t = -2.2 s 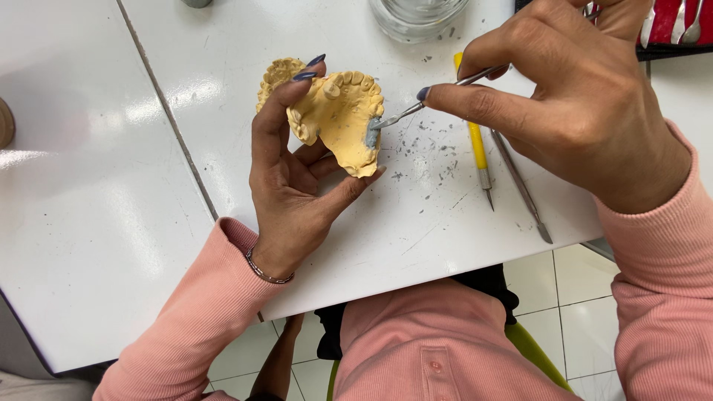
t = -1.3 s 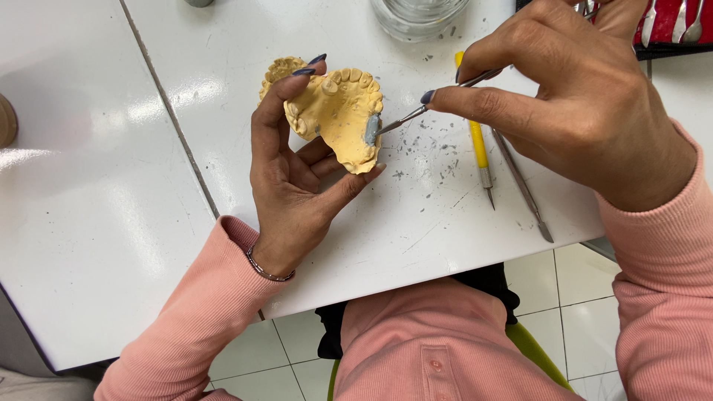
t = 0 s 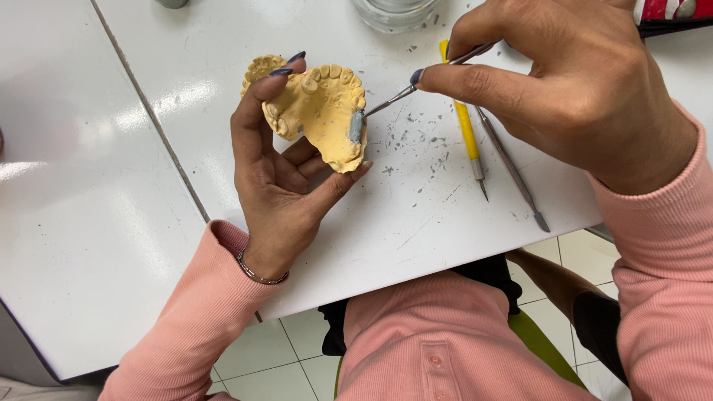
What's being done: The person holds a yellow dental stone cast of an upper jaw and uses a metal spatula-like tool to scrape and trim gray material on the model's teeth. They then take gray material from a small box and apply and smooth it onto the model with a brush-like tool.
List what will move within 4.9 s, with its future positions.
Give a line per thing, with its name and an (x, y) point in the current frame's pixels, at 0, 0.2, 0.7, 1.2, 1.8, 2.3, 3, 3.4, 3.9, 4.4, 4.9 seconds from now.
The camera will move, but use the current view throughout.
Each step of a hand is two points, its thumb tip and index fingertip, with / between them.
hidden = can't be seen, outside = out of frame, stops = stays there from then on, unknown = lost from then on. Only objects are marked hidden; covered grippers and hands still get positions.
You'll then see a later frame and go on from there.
yellow upper jaw dental cast: (323, 115) (335, 110) (341, 97) (367, 108) (341, 104) (323, 91) (318, 88) stops
metal wax spatula: (437, 71) (448, 66) (463, 30) hidden hidden (460, 111) (453, 49) (444, 63) (436, 72) (433, 90) (415, 83)
yellow-handled craft knife: (466, 126) (466, 126) (466, 126) (466, 126) (466, 126) (466, 126) (495, 74) (493, 82) (488, 88) (486, 101) (479, 97)
double-ended steel carver: (508, 163) (508, 163) (508, 163) (508, 163) (508, 163) (508, 163) (514, 120) (508, 130) stops
left hand: (365, 168)/(287, 90) (376, 162)/(303, 81) (380, 155)/(307, 68) (393, 167)/(338, 78) (380, 160)/(308, 77) (367, 150)/(286, 67) (363, 152)/(281, 61) (363, 152)/(284, 62) stops
right hand: (456, 83)/(449, 81) (466, 77)/(461, 71) (502, 30)/(492, 25) outside outside (475, 114)/(460, 102) (479, 41)/(461, 35) (463, 56)/(455, 50) (472, 60)/(448, 56) (468, 79)/(444, 74) (463, 71)/(432, 70)

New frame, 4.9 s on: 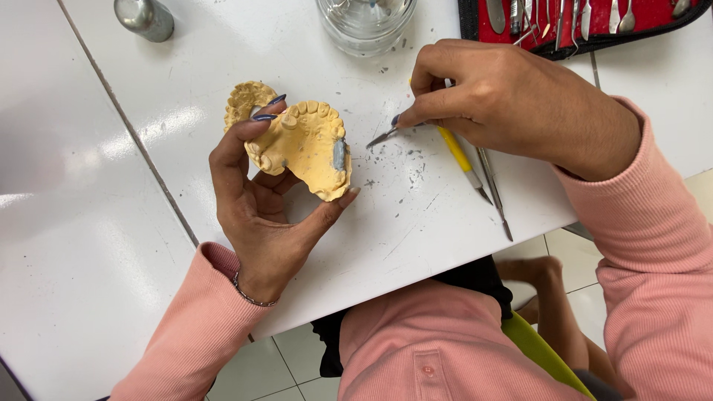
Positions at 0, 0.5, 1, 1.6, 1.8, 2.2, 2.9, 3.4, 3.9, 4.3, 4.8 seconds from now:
yellow upper jaw dental cast: (305, 147) (302, 148) (305, 148) (310, 147) (311, 147) (312, 147) (320, 152) (317, 151) (309, 144) (316, 148) (319, 149)
metal wax spatula: (393, 133) (405, 167) hidden hidden hidden hidden hidden hidden (406, 108) (401, 121) (398, 122)
yellow-handled craft knife: (453, 145) (449, 163) (442, 161) stops
left hand: (353, 196)/(269, 132) (349, 198)/(265, 132) (352, 196)/(268, 132) (360, 195)/(277, 129) (360, 194)/(280, 128) (360, 194)/(280, 129) (363, 197)/(287, 130) (361, 196)/(286, 131) (356, 190)/(276, 127) (357, 187)/(289, 133) (357, 189)/(290, 129)
right hand: (437, 118)/(408, 121) (428, 157)/(405, 156) unknown

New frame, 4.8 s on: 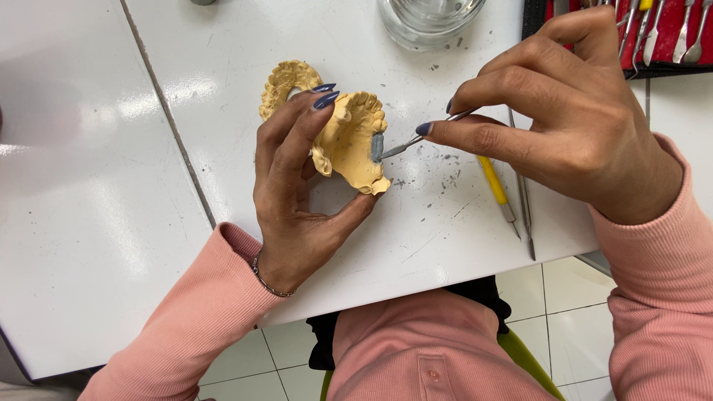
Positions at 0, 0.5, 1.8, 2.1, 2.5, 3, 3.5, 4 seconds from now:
left hand: (383, 187)/(328, 115) (384, 188)/(330, 117) (385, 188)/(339, 122) (385, 189)/(342, 120) (386, 188)/(341, 122) (387, 188)/(343, 120) (385, 188)/(343, 124) (385, 188)/(344, 126)

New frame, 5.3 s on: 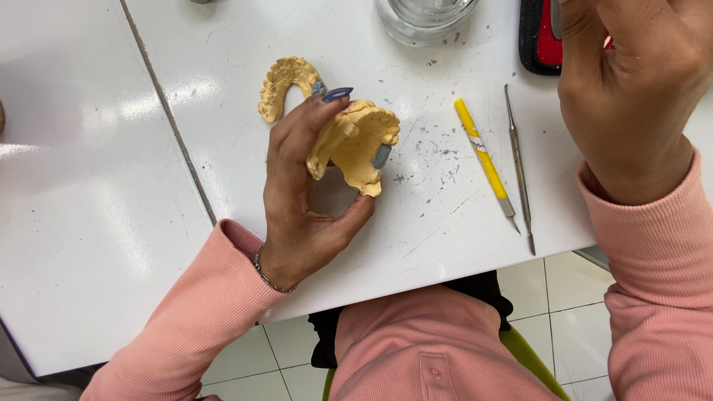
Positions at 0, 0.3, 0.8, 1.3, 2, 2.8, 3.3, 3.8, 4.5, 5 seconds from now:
yellow upper jaw dental cast: (355, 141) (356, 158) (361, 152) (365, 152) (369, 159) (371, 250) (369, 257) (374, 264) stops
metal wax spatula: hidden hidden hidden hidden hidden (471, 134) (479, 143) (471, 139) (461, 132) (471, 169)
yellow-handled craft knife: (485, 162) (485, 162) (485, 162) (485, 162) (485, 162) (485, 162) (525, 169) (523, 169) (516, 177) (514, 184)
double-ended steel carver: (519, 170) (519, 170) (519, 170) (519, 170) (519, 170) (519, 170) (534, 184) stops
left hand: (369, 186)/(333, 114) (387, 191)/(353, 133) (406, 211)/(331, 102) (402, 207)/(348, 109) (314, 156)/(370, 100) (364, 197)/(421, 222) (360, 211)/(407, 240) (370, 217)/(407, 248) (368, 217)/(409, 248) (367, 210)/(407, 244)
right hand: (576, 31)/(568, 16) (596, 13)/outside (594, 11)/(584, 3) (593, 11)/(585, 10) (585, 11)/(572, 7) (502, 132)/(485, 119) (505, 139)/(497, 128) (496, 127)/(494, 121) (486, 124)/(482, 118) (503, 160)/(495, 153)

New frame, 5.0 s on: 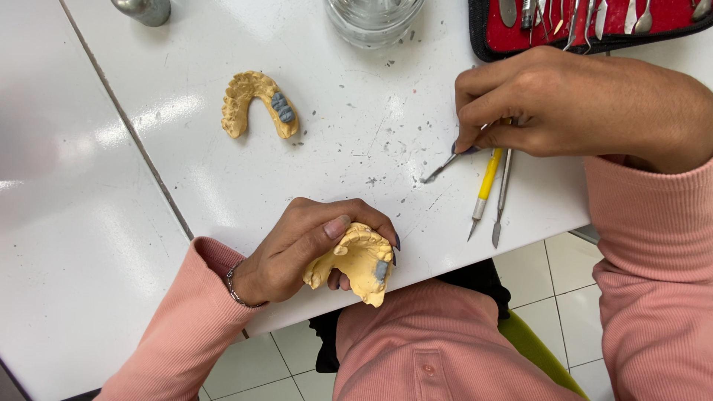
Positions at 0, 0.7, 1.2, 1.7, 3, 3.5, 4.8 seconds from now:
yellow upper jaw dental cast: (354, 260) (351, 198) (391, 203) (358, 186) (361, 191) (369, 193) (355, 174)
metal wax spatula: (450, 160) hidden hidden hidden hidden hidden (431, 143)
left hand: (341, 211)/(388, 241) (303, 174)/(357, 156) (365, 217)/(391, 156) (370, 222)/(354, 100) (385, 260)/(367, 127) (390, 255)/(377, 141) (387, 234)/(344, 117)
right hand: (480, 149)/(472, 143) outside/(568, 9) outside/(561, 22) outside/(552, 17) outside/(551, 23) outside/(545, 24) (478, 144)/(440, 141)

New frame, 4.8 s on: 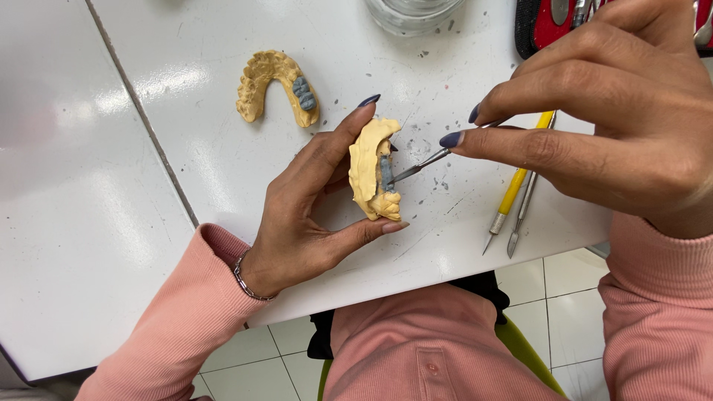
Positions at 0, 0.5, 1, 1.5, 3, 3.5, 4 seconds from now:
metal wax spatula: (459, 144) (458, 142) (458, 149) (453, 142) (437, 156) (426, 153) (432, 143)
right hand: (510, 149)/(470, 142) (510, 155)/(465, 142) (505, 165)/(465, 149) (507, 159)/(466, 138) (465, 160)/(458, 145) (460, 155)/(446, 137) (468, 140)/(453, 125)

